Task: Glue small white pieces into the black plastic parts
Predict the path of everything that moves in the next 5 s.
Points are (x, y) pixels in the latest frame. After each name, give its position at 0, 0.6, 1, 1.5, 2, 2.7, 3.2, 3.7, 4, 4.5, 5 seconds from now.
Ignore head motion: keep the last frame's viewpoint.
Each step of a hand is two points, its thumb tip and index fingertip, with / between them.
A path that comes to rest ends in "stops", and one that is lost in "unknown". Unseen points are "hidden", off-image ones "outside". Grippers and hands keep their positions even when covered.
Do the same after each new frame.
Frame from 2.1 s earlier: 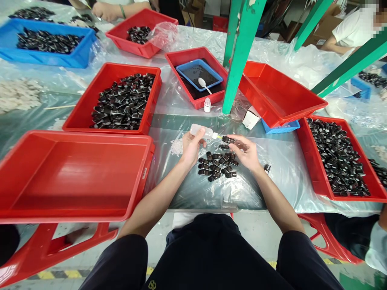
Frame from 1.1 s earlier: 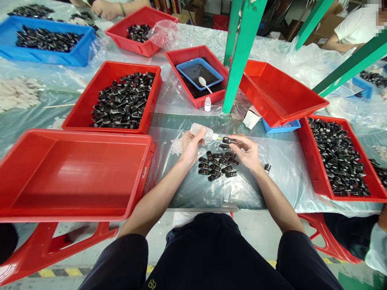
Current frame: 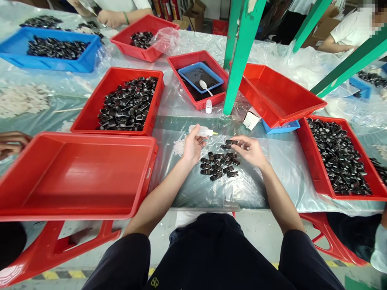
small translucent glue bottle with yellow tip: (202, 131) (201, 132) (202, 132) (201, 132) (203, 132) (206, 134) (207, 135) stops
black plastic part: (268, 168) (269, 168) (267, 168) (248, 139) (251, 141) (233, 144) stops
left hand: (201, 122)/(202, 129) (198, 120)/(202, 130) (199, 120)/(202, 130) (200, 122)/(202, 131) (202, 123)/(203, 133) (211, 128)/(208, 137) (213, 129)/(210, 137) (215, 130)/(211, 140) (216, 131)/(211, 141) (217, 131)/(210, 141) (216, 130)/(211, 138)
right hand: (229, 145)/(228, 142) (260, 165)/(253, 163) (265, 170)/(264, 169) (244, 139)/(242, 140) (243, 138)/(244, 140) (231, 148)/(229, 146) (230, 149)/(228, 148) (230, 149)/(227, 149) (230, 150)/(227, 149) (230, 149)/(227, 150) (233, 147)/(227, 145)

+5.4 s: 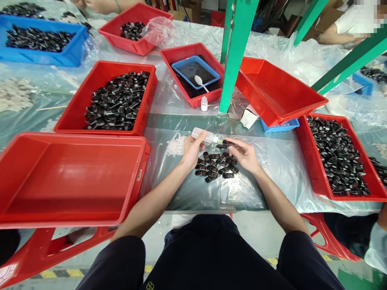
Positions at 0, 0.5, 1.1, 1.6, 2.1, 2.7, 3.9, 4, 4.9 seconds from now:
small translucent glue bottle with yellow tip: (204, 135) (204, 135) (204, 135) (204, 135) (197, 128) (186, 115) (188, 118) stops
black plastic part: (228, 143) (228, 144) (228, 144) (229, 144) (233, 140) (242, 135) stops
left hand: (208, 129)/(206, 136) (208, 130)/(206, 138) (208, 131)/(205, 139) (208, 130)/(205, 139) (194, 119)/(197, 129) (194, 120)/(185, 115) (223, 148)/(221, 149) (223, 146)/(221, 147) (223, 140)/(219, 140)
right hand: (228, 146)/(222, 140) (227, 147)/(222, 141) (227, 147)/(223, 141) (227, 147)/(223, 141) (231, 144)/(228, 136) (240, 140)/(243, 136) (241, 133)/(246, 134) (240, 132)/(246, 134) (238, 133)/(246, 132)

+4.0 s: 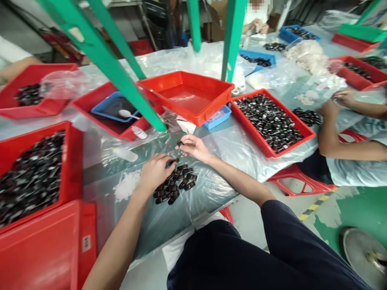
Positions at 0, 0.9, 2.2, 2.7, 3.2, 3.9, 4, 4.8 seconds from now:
black plastic part: (180, 143) (182, 144) (182, 143) (180, 145) (172, 159) (170, 162) (169, 162) (196, 146)
left hand: (174, 162)/(175, 163) (170, 157)/(169, 158) (180, 163)/(183, 164) (184, 162)/(185, 164) (169, 161)/(170, 162) (168, 163)/(170, 164) (168, 163)/(170, 164) (203, 183)/(202, 172)
right hand: (170, 146)/(183, 142) (172, 147)/(183, 140) (176, 147)/(184, 142) (175, 149)/(183, 144) (169, 162)/(173, 159) (167, 165)/(171, 161) (167, 166)/(171, 161) (194, 144)/(195, 141)

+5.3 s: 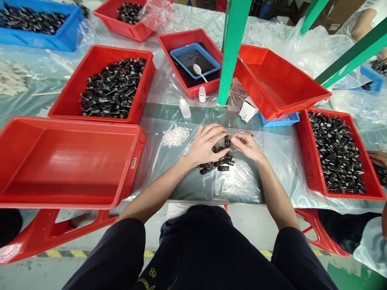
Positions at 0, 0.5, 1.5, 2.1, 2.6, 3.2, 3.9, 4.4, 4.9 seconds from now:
black plastic part: (227, 142) (236, 134) (229, 136) (251, 129) (251, 131) (251, 134) hidden hidden hidden
black plastic part: hidden hidden hidden hidden hidden (225, 150) (223, 137) stops
left hand: (228, 149)/(229, 136) (205, 136)/(210, 136) (225, 135)/(222, 136) (219, 135)/(218, 134) (212, 132)/(214, 132) (209, 142)/(209, 143) (217, 132)/(217, 132) (221, 136)/(218, 135) (222, 141)/(219, 139)
right hand: (230, 138)/(232, 146) (230, 135)/(234, 134) (225, 140)/(226, 137) (243, 129)/(245, 129) (232, 137)/(232, 136) (216, 150)/(215, 150) (220, 140)/(223, 141) (220, 140)/(222, 141) (220, 142)/(221, 143)

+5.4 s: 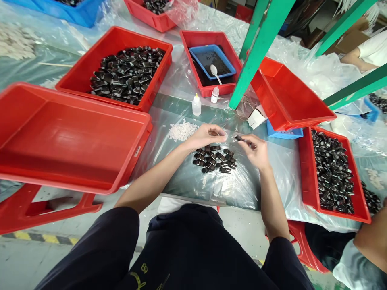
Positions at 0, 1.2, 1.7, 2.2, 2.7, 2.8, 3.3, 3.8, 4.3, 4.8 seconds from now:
black plastic part: hidden (233, 145) (233, 141) (231, 141) (234, 141) (234, 141) (233, 141) (233, 142) (244, 139) (257, 139)
left hand: (228, 141)/(224, 138) (219, 138)/(220, 139) (227, 140)/(228, 140) (231, 142)/(227, 140) (232, 142)/(229, 139) (232, 144)/(229, 139) (232, 141)/(230, 140) (232, 141)/(229, 141) (229, 138)/(226, 137) (216, 139)/(220, 141)
right hand: (237, 141)/(236, 142) (226, 146)/(230, 146) (228, 143)/(230, 141) (229, 143)/(231, 142) (230, 145)/(234, 140) (230, 145)/(234, 140) (229, 145)/(232, 142) (229, 144)/(232, 142) (240, 140)/(241, 140) (254, 134)/(255, 136)

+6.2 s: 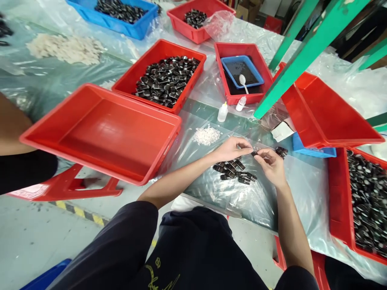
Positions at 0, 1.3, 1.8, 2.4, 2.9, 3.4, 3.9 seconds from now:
black plastic part: (256, 154) (281, 151) hidden hidden hidden hidden hidden
black plastic part: hidden hidden (252, 176) (259, 155) (256, 156) (279, 154) hidden
left hand: (255, 151)/(252, 153) (240, 145)/(242, 146) (242, 152)/(246, 155) (252, 151)/(250, 153) (254, 154)/(250, 155) (245, 146)/(244, 144) (239, 146)/(241, 147)
right hand: (253, 155)/(256, 155) (282, 150)/(284, 153) (248, 172)/(253, 172) (256, 156)/(261, 157) (253, 157)/(256, 158) (273, 151)/(277, 152) (249, 163)/(253, 166)

